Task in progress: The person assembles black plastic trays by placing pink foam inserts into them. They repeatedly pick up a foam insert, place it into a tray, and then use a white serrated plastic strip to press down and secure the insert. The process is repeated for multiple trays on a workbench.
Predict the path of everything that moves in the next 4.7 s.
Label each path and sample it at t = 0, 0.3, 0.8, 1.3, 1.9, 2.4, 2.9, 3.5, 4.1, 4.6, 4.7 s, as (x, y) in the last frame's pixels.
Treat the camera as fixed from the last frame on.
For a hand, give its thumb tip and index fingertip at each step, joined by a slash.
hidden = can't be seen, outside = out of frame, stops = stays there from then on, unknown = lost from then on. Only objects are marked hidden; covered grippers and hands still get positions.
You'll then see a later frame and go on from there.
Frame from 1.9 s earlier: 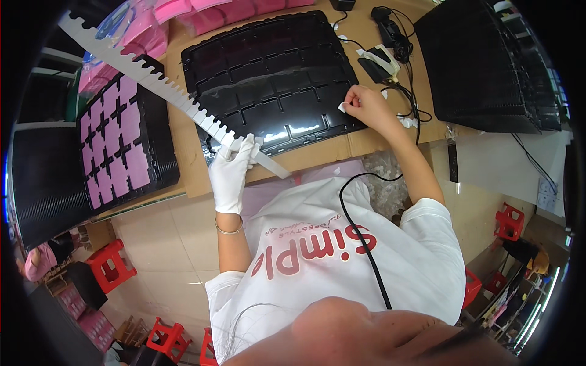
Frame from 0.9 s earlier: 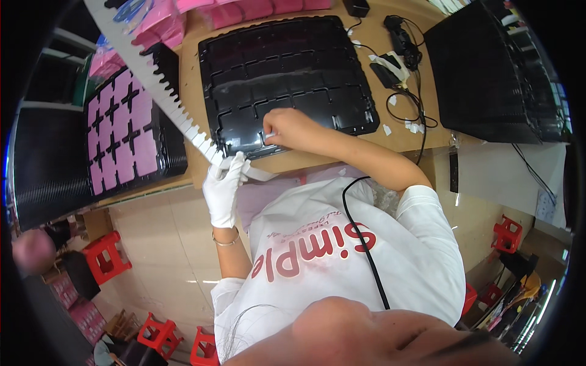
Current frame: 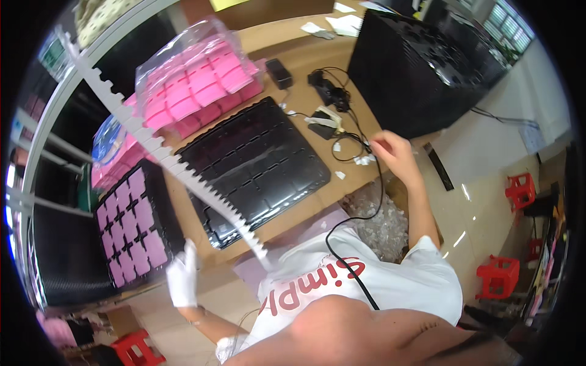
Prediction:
black plastic tray: (252, 172) (252, 172) (252, 172) (252, 172) (252, 172) (252, 172) (252, 172) (252, 172) (241, 170) (127, 226) (132, 226)
pink foam insert: (200, 87) (191, 87) (193, 90) (193, 103) (238, 150) (245, 169) (247, 169) (247, 168) (240, 167) (124, 225) (129, 226)
left hand: (196, 256)/(194, 250) (207, 132)/(197, 139) (203, 100)/(211, 113) (134, 160)/(165, 137) (211, 203)/(206, 211) (211, 217)/(185, 214) (208, 167)/(200, 155) (228, 239)/(223, 230) (205, 217)/(200, 215) (98, 273)/(98, 276) (102, 272)/(102, 277)
right hand: (374, 148)/(375, 143) (209, 87)/(206, 81) (209, 86)/(209, 83) (234, 88)/(241, 73) (296, 158)/(299, 148) (309, 164)/(313, 147) (263, 122)/(262, 109) (322, 183)/(312, 173) (320, 168)/(317, 144) (313, 174)/(305, 150) (308, 177)/(299, 153)

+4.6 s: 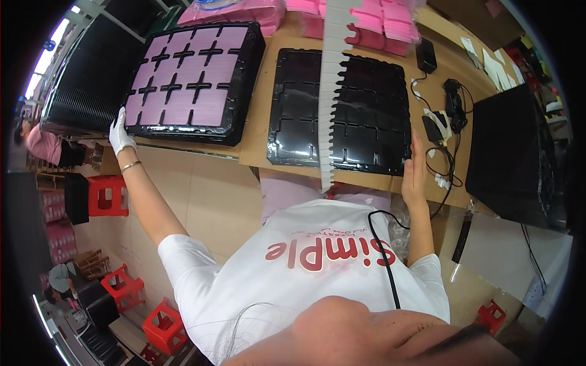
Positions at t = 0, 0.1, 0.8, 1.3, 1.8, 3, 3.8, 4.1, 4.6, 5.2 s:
white serrated strip: (330, 78) (330, 78) (330, 78) (250, 80) (275, 75) (278, 68) (244, 88) (270, 93) (258, 92) (247, 90)
left hand: (123, 108)/(121, 110) (129, 108)/(124, 114) (261, 131)/(252, 107) (277, 130)/(281, 132) (281, 112)/(284, 116) (276, 116)/(277, 120) (253, 132)/(255, 134) (271, 136)/(269, 139) (267, 140)/(267, 140) (267, 146)/(267, 144)
right hand: (408, 157)/(415, 134) (403, 156)/(410, 131) (367, 146)/(363, 131) (311, 176)/(311, 169) (310, 159)/(311, 154) (301, 67)/(300, 64) (293, 148)/(295, 145) (293, 143)/(296, 139) (297, 152)/(298, 146) (302, 150)/(304, 143)

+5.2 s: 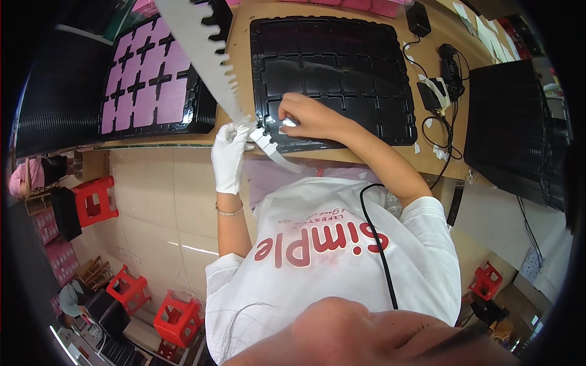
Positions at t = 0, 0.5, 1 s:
white serrated strip: (212, 69) (229, 69) (215, 52)
left hand: (246, 126)/(245, 124) (253, 124)/(254, 124) (261, 110)/(264, 112)
right hand: (285, 127)/(287, 119) (295, 113)/(297, 113) (297, 142)/(302, 137)

